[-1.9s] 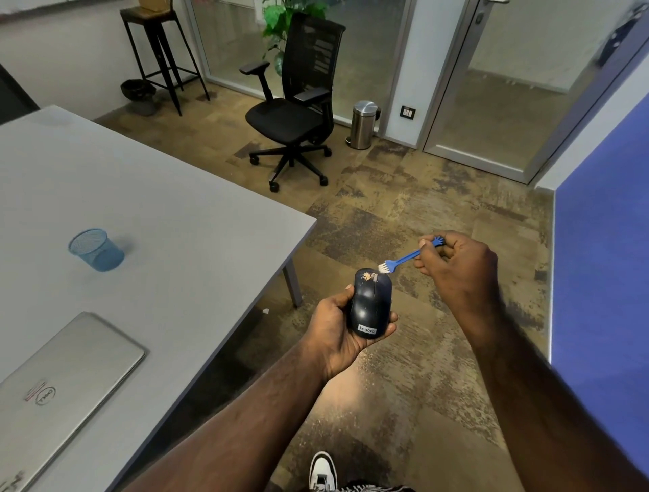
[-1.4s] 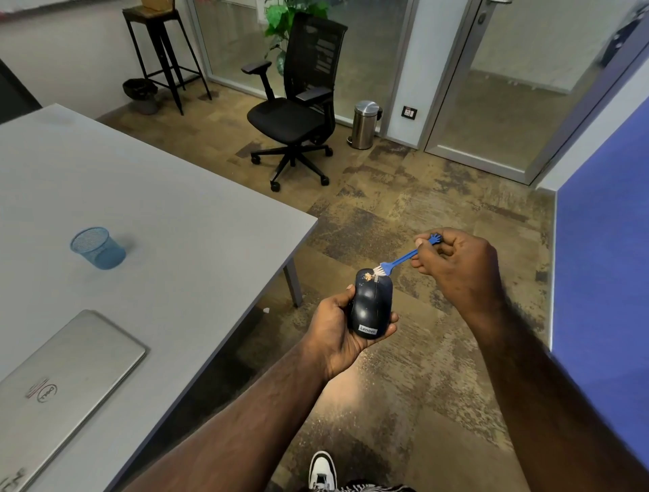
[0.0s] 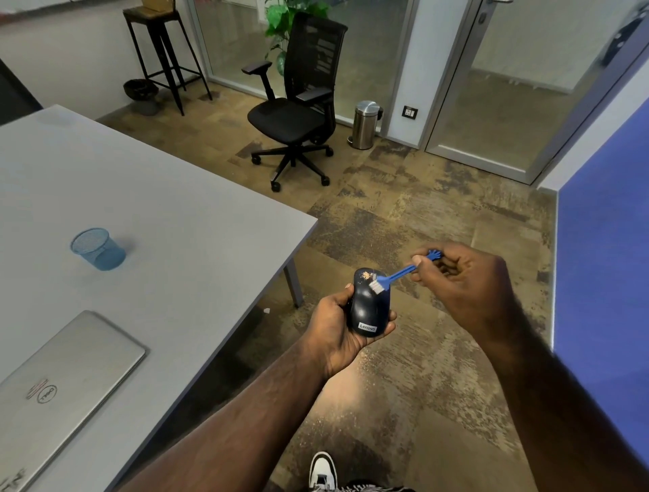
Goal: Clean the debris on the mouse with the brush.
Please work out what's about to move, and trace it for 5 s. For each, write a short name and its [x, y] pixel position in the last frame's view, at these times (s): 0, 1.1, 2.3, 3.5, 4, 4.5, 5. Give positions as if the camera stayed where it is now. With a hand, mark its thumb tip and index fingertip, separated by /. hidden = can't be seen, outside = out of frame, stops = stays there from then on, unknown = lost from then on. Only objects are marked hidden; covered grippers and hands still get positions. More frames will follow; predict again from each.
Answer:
small blue brush: [405, 272] [418, 264] [393, 261] [401, 262] [402, 266] [402, 261] [403, 259]
right hand: [417, 260]/[412, 249] [436, 251]/[432, 241] [406, 244]/[401, 239] [413, 242]/[408, 239] [413, 246]/[407, 244] [414, 242]/[408, 240] [414, 242]/[408, 239]

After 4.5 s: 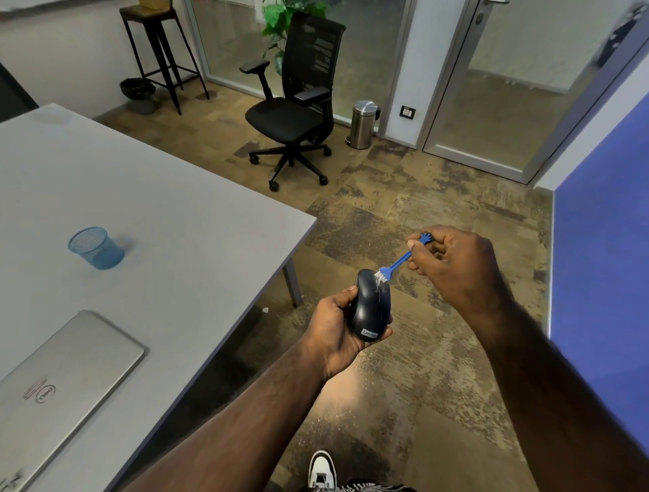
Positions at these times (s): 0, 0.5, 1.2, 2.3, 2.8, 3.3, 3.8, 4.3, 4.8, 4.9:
small blue brush: [403, 259] [403, 257] [402, 272] [403, 256] [401, 266] [402, 267] [402, 260] [389, 292] [398, 268] [394, 260]
right hand: [414, 240]/[409, 238] [415, 240]/[409, 237] [417, 254]/[411, 251] [420, 242]/[415, 237] [418, 249]/[414, 243] [414, 249]/[410, 244] [416, 245]/[411, 240] [401, 276]/[394, 270] [412, 252]/[406, 242] [409, 250]/[403, 241]

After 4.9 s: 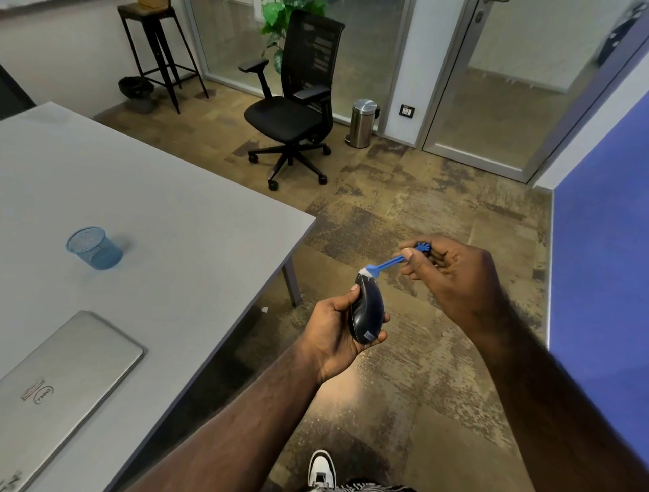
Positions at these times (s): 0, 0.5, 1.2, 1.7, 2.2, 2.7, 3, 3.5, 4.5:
black computer mouse: [367, 307] [363, 303] [358, 300] [360, 306] [357, 302] [356, 300] [355, 300] [362, 305] [358, 302]
small blue brush: [393, 261] [392, 287] [398, 298] [413, 264] [404, 280] [387, 313] [391, 301] [394, 276] [403, 277]
left hand: [362, 290]/[382, 293] [357, 287]/[379, 292] [344, 286]/[375, 287] [356, 282]/[376, 291] [344, 280]/[373, 290] [342, 279]/[370, 286] [341, 279]/[369, 287] [343, 285]/[378, 291] [340, 288]/[370, 289]
right hand: [409, 250]/[403, 241] [403, 265]/[396, 260] [410, 279]/[405, 269] [428, 254]/[424, 242] [418, 267]/[415, 257] [400, 295]/[393, 285] [407, 284]/[400, 272] [409, 268]/[405, 256] [419, 272]/[413, 258]

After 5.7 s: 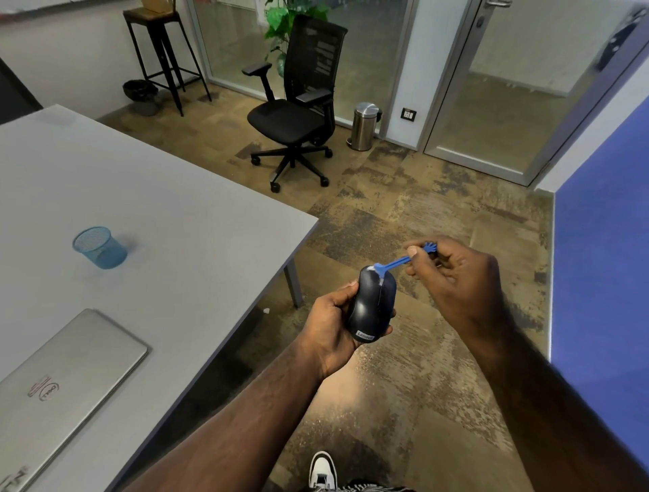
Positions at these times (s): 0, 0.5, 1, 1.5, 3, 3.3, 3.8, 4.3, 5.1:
black computer mouse: [372, 303] [373, 306] [364, 302] [360, 299] [357, 295] [360, 296] [364, 300] [366, 302] [368, 304]
small blue brush: [401, 261] [406, 256] [405, 278] [396, 286] [395, 289] [395, 285] [391, 266] [384, 295] [396, 261]
left hand: [360, 286]/[381, 285] [361, 288]/[381, 285] [350, 285]/[378, 287] [343, 284]/[371, 287] [340, 282]/[373, 281] [343, 282]/[373, 283] [348, 283]/[377, 284] [357, 285]/[372, 277] [357, 284]/[375, 280]
right hand: [416, 247]/[409, 237] [421, 245]/[413, 236] [419, 264]/[412, 256] [410, 273]/[400, 264] [409, 271]/[400, 261] [411, 268]/[403, 258] [403, 258]/[396, 247] [394, 278]/[384, 267] [410, 253]/[403, 242]

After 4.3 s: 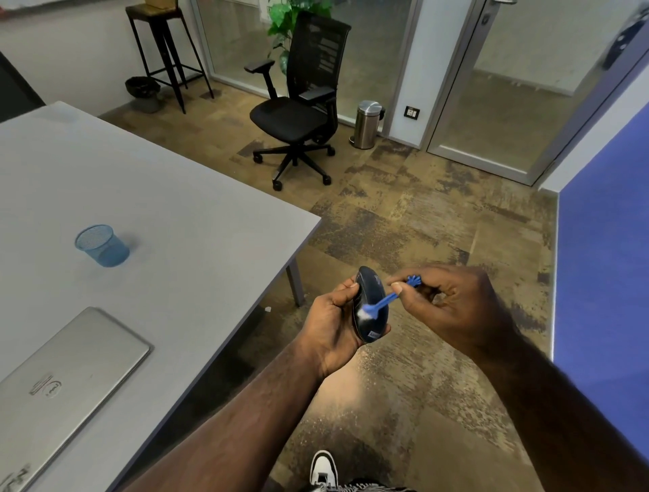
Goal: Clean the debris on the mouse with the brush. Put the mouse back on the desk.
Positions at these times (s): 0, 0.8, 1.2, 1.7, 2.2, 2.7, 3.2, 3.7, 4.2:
black computer mouse: [370, 304] [373, 307] [362, 301] [315, 290] [192, 284] [108, 278] [117, 273] [150, 273] [164, 282]
small blue brush: [389, 298] [401, 263] [402, 264] [401, 231] [247, 250] [146, 251] [147, 242] [161, 253] [171, 265]
left hand: [361, 287]/[377, 279] [361, 286]/[380, 282] [344, 283]/[372, 282] [297, 274]/[329, 271] [190, 280]/[195, 277] [106, 278]/[114, 272] [112, 272]/[118, 271] [146, 278]/[147, 278] [160, 286]/[159, 289]
right hand: [400, 281]/[390, 270] [416, 255]/[409, 245] [417, 254]/[410, 243] [420, 220]/[413, 216] [259, 258]/[259, 262] [145, 267]/[141, 267] [152, 255]/[146, 258] [168, 261]/[166, 263] [181, 270]/[180, 275]

